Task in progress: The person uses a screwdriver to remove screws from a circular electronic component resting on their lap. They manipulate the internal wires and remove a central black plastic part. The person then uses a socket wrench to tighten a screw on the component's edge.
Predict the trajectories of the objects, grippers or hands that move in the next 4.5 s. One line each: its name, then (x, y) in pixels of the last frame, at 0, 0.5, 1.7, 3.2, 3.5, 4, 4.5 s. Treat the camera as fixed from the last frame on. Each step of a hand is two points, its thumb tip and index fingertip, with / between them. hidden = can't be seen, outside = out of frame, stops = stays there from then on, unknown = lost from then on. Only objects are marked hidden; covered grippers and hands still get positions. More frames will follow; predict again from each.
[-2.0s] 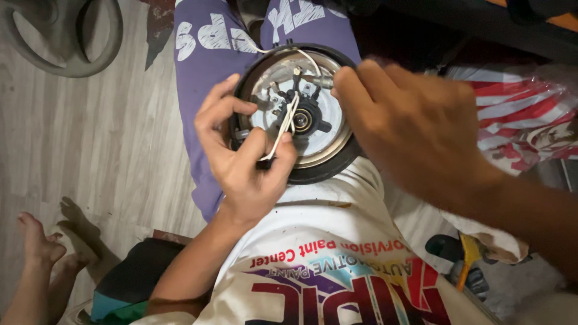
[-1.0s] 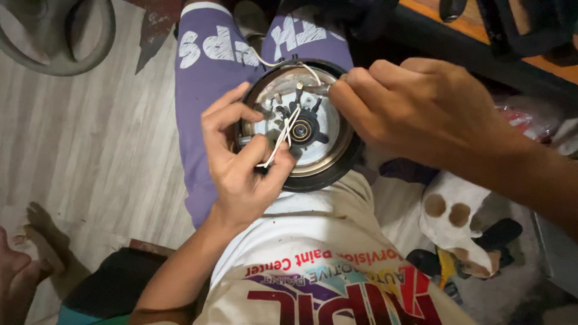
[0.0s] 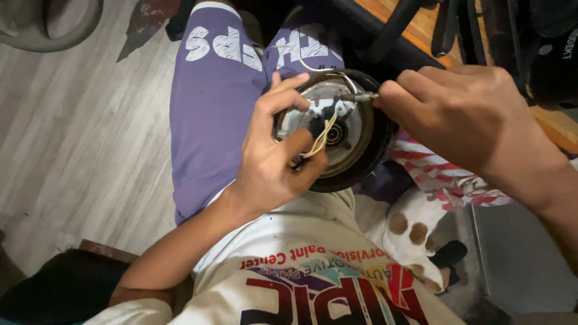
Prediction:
black electric kettle body with open base: (332, 129) (332, 132) (334, 122) (332, 139) (327, 140) (302, 136) (298, 122)
silver socket driver with screwdriver bit: (372, 97) (379, 101) (385, 88) (380, 113) (379, 113) (409, 117) (502, 125)
bunch of white wires: (321, 138) (312, 135) (306, 131) (319, 136) (314, 135) (335, 147) hidden
left hand: (319, 148)/(306, 149) (301, 141)/(287, 149) (280, 149)/(297, 155) (327, 167)/(313, 127) (299, 146)/(302, 133) (337, 166)/(329, 154) (362, 200)/(358, 170)
right hand: (386, 101)/(400, 96) (379, 107)/(407, 102) (376, 92)/(397, 80) (377, 115)/(389, 107) (376, 115)/(388, 108) (413, 123)/(406, 97) (542, 125)/(534, 126)

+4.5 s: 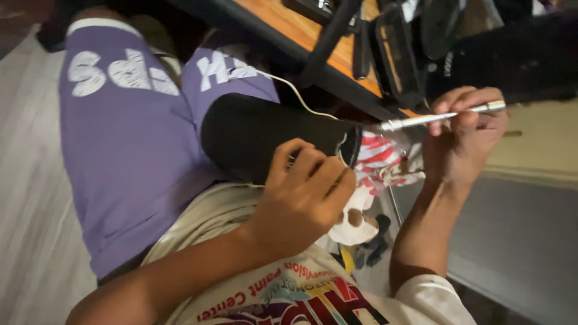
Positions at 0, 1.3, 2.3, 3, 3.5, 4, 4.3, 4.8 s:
black electric kettle body with open base: (278, 140) (238, 147) (168, 145) (125, 187) (125, 199) (134, 197) (139, 198) (143, 196)
silver socket driver with screwdriver bit: (438, 116) (326, 81) (234, 42) (118, 75) (132, 81) (151, 82) (168, 96) (188, 105)
bunch of white wires: hidden (246, 151) (224, 144) (165, 190) (158, 203) (162, 212) (170, 217) (175, 218)
left hand: (355, 203)/(347, 176) (243, 172)/(249, 160) (238, 170)/(235, 162) (178, 205)/(163, 213) (172, 215)/(150, 221) (173, 220)/(155, 232) (175, 222)/(157, 238) (180, 224)/(161, 242)
right hand: (469, 114)/(458, 114) (378, 91)/(355, 52) outside (97, 59)/(130, 37) (101, 99)/(124, 83) (111, 96)/(137, 87) (136, 109)/(160, 96) (162, 133)/(171, 93)

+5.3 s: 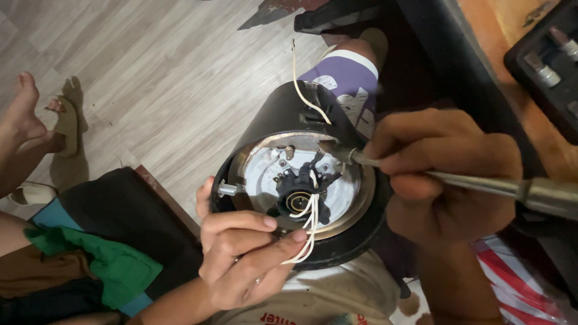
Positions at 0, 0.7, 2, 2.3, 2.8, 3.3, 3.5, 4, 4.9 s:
black electric kettle body with open base: (300, 185) (295, 182) (297, 173) (301, 178) (296, 174) (259, 105) (251, 97) (249, 98) (275, 98)
silver socket driver with screwdriver bit: (452, 180) (441, 140) (421, 118) (445, 130) (364, 101) (397, 119) (375, 108) (354, 119) (344, 115)
bunch of white wires: (312, 226) (312, 216) (308, 200) (307, 202) (302, 195) (235, 110) (220, 96) (213, 94) (252, 107)
left hand: (313, 232)/(297, 240) (310, 227)/(298, 233) (300, 208)/(298, 212) (298, 207)/(292, 213) (291, 203)/(285, 204) (227, 119)/(216, 122) (210, 106)/(203, 112) (196, 97)/(197, 106) (234, 110)/(228, 119)
right hand: (410, 194)/(420, 142) (396, 153)/(400, 120) (388, 120)/(392, 112) (414, 141)/(415, 111) (349, 102)/(364, 72) (421, 147)/(457, 111) (391, 122)/(432, 105) (352, 131)/(375, 127) (349, 121)/(368, 134)

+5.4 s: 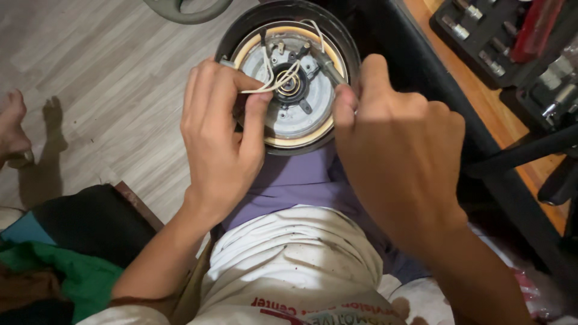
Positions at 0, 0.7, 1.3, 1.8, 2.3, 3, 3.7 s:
black electric kettle body with open base: (287, 78) (288, 79) (285, 78) (287, 75) (291, 79) (289, 82) (309, 87)
silver socket driver with screwdriver bit: (339, 81) (338, 84) (339, 84) (348, 76) (363, 75) (365, 81) (369, 75)
bunch of white wires: (271, 85) (274, 85) (276, 74) stops
left hand: (261, 91)/(252, 98) (263, 92)/(257, 98) (231, 106)/(220, 48) (234, 104)/(219, 40) (233, 103)/(225, 40) (228, 106)/(228, 46) (249, 111)/(263, 56)
right hand: (340, 87)/(364, 96) (344, 89)/(365, 101) (343, 87)/(362, 96) (353, 81)/(378, 87) (373, 88)/(405, 91) (376, 95)/(399, 92) (376, 80)/(394, 85)

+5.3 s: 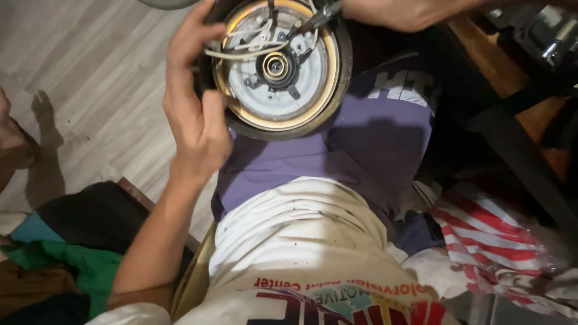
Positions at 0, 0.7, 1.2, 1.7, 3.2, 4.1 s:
black electric kettle body with open base: (275, 65) (268, 61) (278, 68) (277, 60) (282, 65) (286, 84)
silver socket driver with screwdriver bit: (332, 11) (326, 14) (327, 28) (329, 20) (351, 31) (365, 41)
left hand: (207, 91)/(216, 38) (201, 68)/(172, 5) (212, 87)/(191, 22) (208, 73)/(179, 20) (215, 75)/(166, 25) (216, 96)/(231, 42)
right hand: (390, 5)/(400, 6) (374, 29)/(379, 12) (365, 30)/(372, 4) (359, 33)/outside (397, 68)/(393, 43) (380, 61)/(393, 48)

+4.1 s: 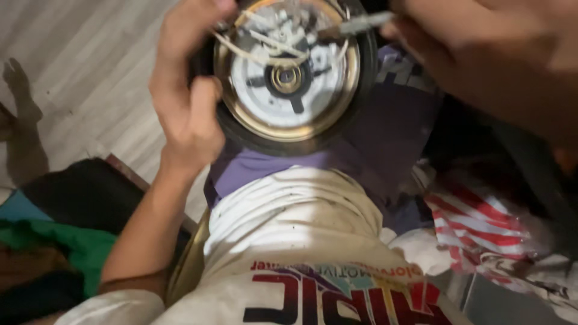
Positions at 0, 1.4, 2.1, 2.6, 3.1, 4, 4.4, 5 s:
black electric kettle body with open base: (285, 70) (300, 86) (294, 96) (301, 84) (304, 39) (326, 58) (345, 65) (348, 75)
silver socket driver with screwdriver bit: (375, 21) (397, 33) (380, 24) (397, 32) outside outside stops
bunch of white wires: (264, 54) (287, 93) (299, 133) (297, 107) (285, 47) (315, 65) (339, 66) (337, 75)
left hand: (208, 85)/(222, 23) (287, 120)/(258, 98) (306, 160)/(269, 157) (292, 126)/(276, 112) (276, 66)/(264, 68) (298, 76)/(301, 69) (319, 80)/(319, 72) (320, 87)/(319, 79)
right hand: (391, 45)/(406, 29) (380, 43)/(375, 40) (370, 42)/(363, 45) (380, 44)/(373, 54) outside outside (555, 151)/(565, 145) (538, 130)/(541, 123)

